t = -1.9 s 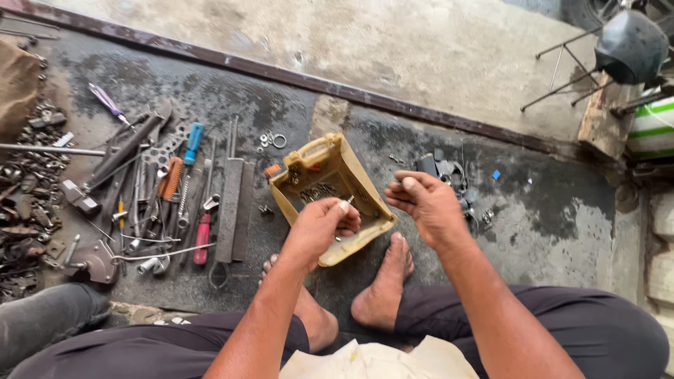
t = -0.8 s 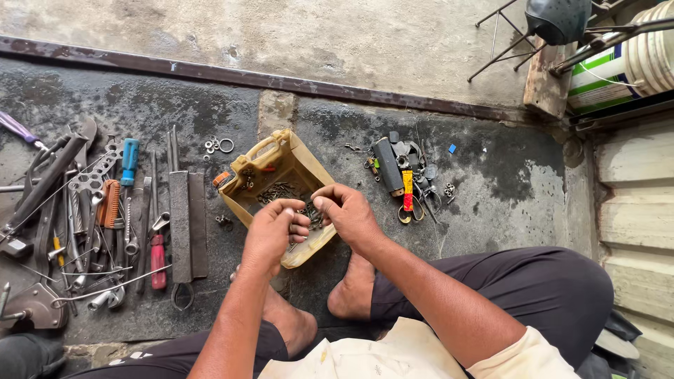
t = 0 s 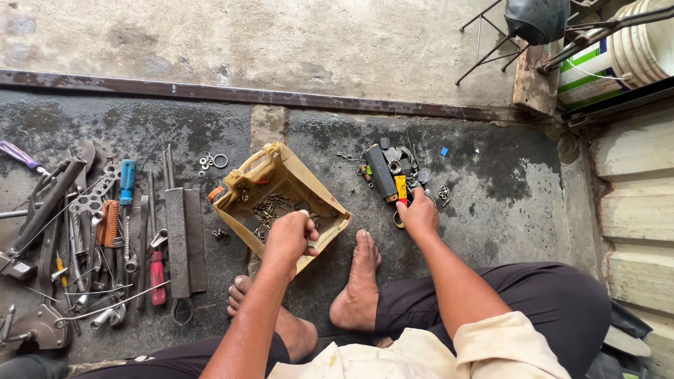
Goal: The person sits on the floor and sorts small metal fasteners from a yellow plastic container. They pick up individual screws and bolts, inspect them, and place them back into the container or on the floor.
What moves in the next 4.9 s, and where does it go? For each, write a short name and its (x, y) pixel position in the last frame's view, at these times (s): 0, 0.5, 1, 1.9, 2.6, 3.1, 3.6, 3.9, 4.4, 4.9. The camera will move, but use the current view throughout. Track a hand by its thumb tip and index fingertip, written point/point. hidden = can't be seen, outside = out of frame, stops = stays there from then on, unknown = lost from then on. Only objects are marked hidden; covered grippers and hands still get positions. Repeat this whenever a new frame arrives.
brass-handled scissors: (399, 216) (399, 216) (398, 199) (393, 248) (385, 249) stops
yellow tube with red cap: (401, 191) (411, 171) stops
small metal pin: (314, 221) (316, 217) hidden hidden (312, 218) (295, 227) (292, 219) (290, 215) (297, 201) (305, 210)
left hand: (303, 215)/(312, 227) (317, 219)/(315, 221) (319, 214)/(321, 218) (318, 212)/(320, 211) (312, 215)/(319, 217) (299, 227)/(295, 212) (296, 219)/(296, 219) (286, 215)/(292, 207) (291, 206)/(292, 199) (297, 212)/(300, 211)
right hand: (399, 204)/(415, 192) (405, 201)/(412, 192) (398, 226)/(411, 212) (389, 263)/(399, 238) (316, 215)/(315, 208) (378, 137)/(374, 133) (354, 132)/(355, 130) (353, 128)/(354, 127) (317, 189)/(312, 179) (346, 198)/(337, 195)

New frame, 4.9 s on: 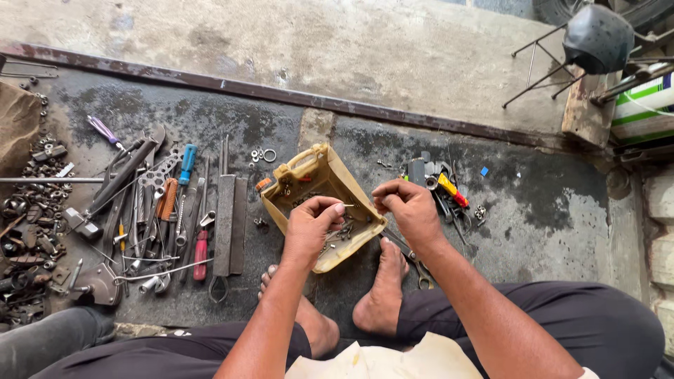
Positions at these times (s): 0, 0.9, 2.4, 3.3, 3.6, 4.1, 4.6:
small metal pin: (347, 205) hidden (406, 168) (375, 199) (375, 202) (378, 209) (403, 182)
left hand: (340, 206)/(342, 206) (388, 184)/(383, 183) (391, 161)/(385, 151) (366, 201)/(363, 189) (370, 206)/(368, 199) (371, 214)/(368, 209) (342, 210)/(340, 197)
right hand: (386, 199)/(378, 195) (459, 168)/(462, 165) (431, 171)/(423, 167) (388, 203)/(383, 203) (382, 203)/(382, 210) (387, 200)/(389, 225) (409, 169)/(409, 196)

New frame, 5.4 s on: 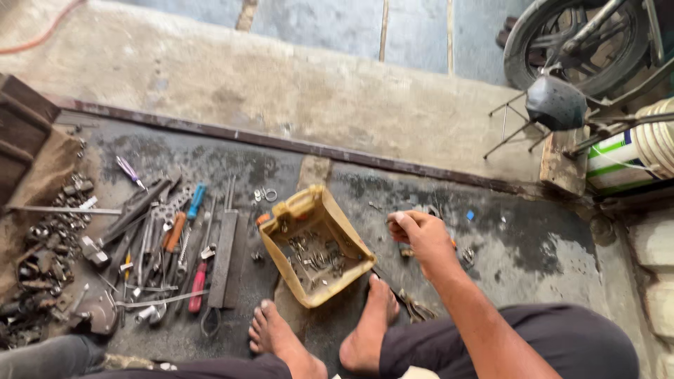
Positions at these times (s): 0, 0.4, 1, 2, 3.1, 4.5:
small metal pin: hidden hidden (350, 243) (344, 240) (360, 276) (369, 302)
left hand: (400, 326)/(399, 315) (379, 281)/(379, 265) (338, 241)/(338, 244) (336, 240)/(336, 245) (354, 283)/(352, 277) (359, 310)/(353, 310)
right hand: (400, 215)/(391, 219) (407, 212)/(402, 201) (361, 240)/(361, 231) (351, 244)/(349, 240) (364, 283)/(370, 282) (379, 320)/(375, 287)

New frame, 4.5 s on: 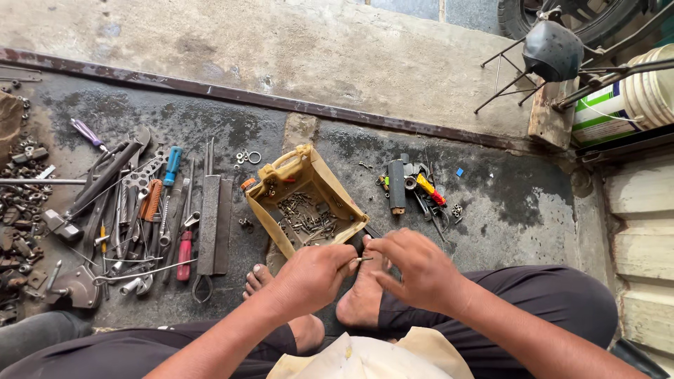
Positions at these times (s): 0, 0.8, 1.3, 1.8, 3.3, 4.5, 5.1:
small metal pin: (363, 259) (347, 273) (348, 201) (349, 162) (359, 163) stops
small metal pin: hidden hidden hidden hidden (319, 203) hidden (333, 231)
left hand: (354, 267)/(347, 268) (349, 284)/(342, 286) (330, 269)/(326, 262) (289, 264)/(294, 255) (320, 211)/(319, 206) (335, 258)/(333, 277) (334, 231)/(331, 232)
right hand: (375, 275)/(370, 244) (359, 287)/(364, 282) (345, 260)/(354, 276) (354, 166)/(361, 164) (324, 205)/(327, 199) (428, 172)/(425, 171) (338, 228)/(334, 231)

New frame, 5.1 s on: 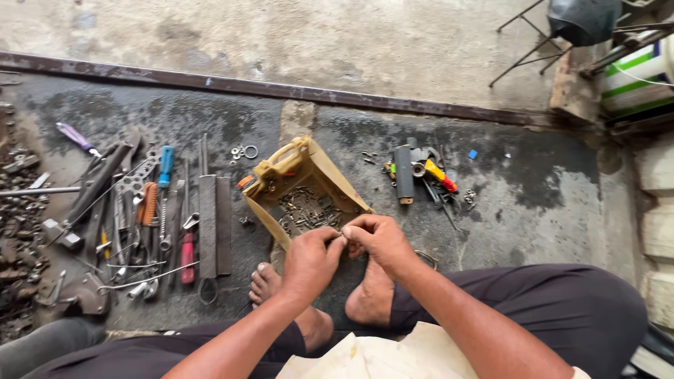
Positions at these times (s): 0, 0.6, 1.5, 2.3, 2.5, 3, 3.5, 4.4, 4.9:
brass-handled scissors: (423, 259) (423, 259) (423, 259) (399, 245) (401, 244) (406, 238) (375, 227) (365, 226) (406, 213)
small metal pin: (343, 235) (357, 245) (358, 239) (313, 203) (302, 194) (309, 198) (329, 195) (331, 200) (310, 193)
left hand: (343, 237)/(341, 236) (356, 249)/(349, 248) (351, 240)/(353, 249) (298, 199)/(304, 207) (298, 189)/(300, 192) (305, 193)/(307, 192) (324, 195)/(327, 191) (333, 199)/(333, 196) (307, 190)/(313, 195)
right hand: (348, 230)/(344, 233) (363, 229)/(358, 232) (361, 242)/(355, 229) (415, 267)/(420, 245) (420, 262)/(418, 245) (416, 265)/(423, 257) (372, 262)/(389, 232) (367, 258)/(380, 236) (401, 239)/(426, 226)

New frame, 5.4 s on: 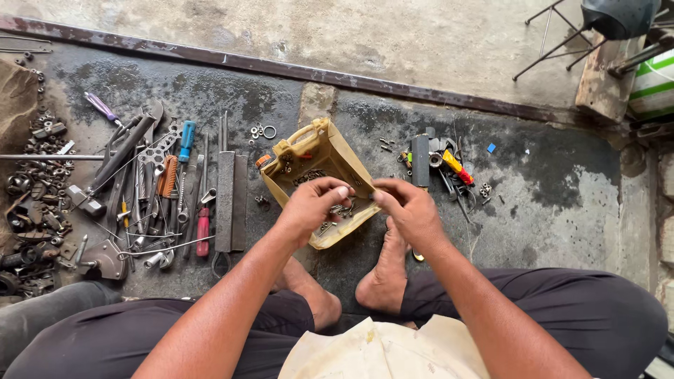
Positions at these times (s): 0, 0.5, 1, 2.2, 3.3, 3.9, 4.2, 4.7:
small metal screw: hidden hidden hidden hidden hidden (366, 153) (360, 173) (359, 170)
left hand: (346, 188)/(352, 188) (333, 192)/(334, 188) (341, 203)/(341, 206) (345, 197)/(346, 194) (214, 42)/(182, 10) (355, 159)/(345, 140) (361, 178)/(352, 165) (350, 174)/(339, 164)
right hand: (380, 195)/(378, 186) (383, 176)/(381, 172) (391, 187)/(393, 182) (392, 179)/(391, 171) outside (373, 177)/(368, 139) (372, 184)/(370, 171) (430, 137)/(436, 135)

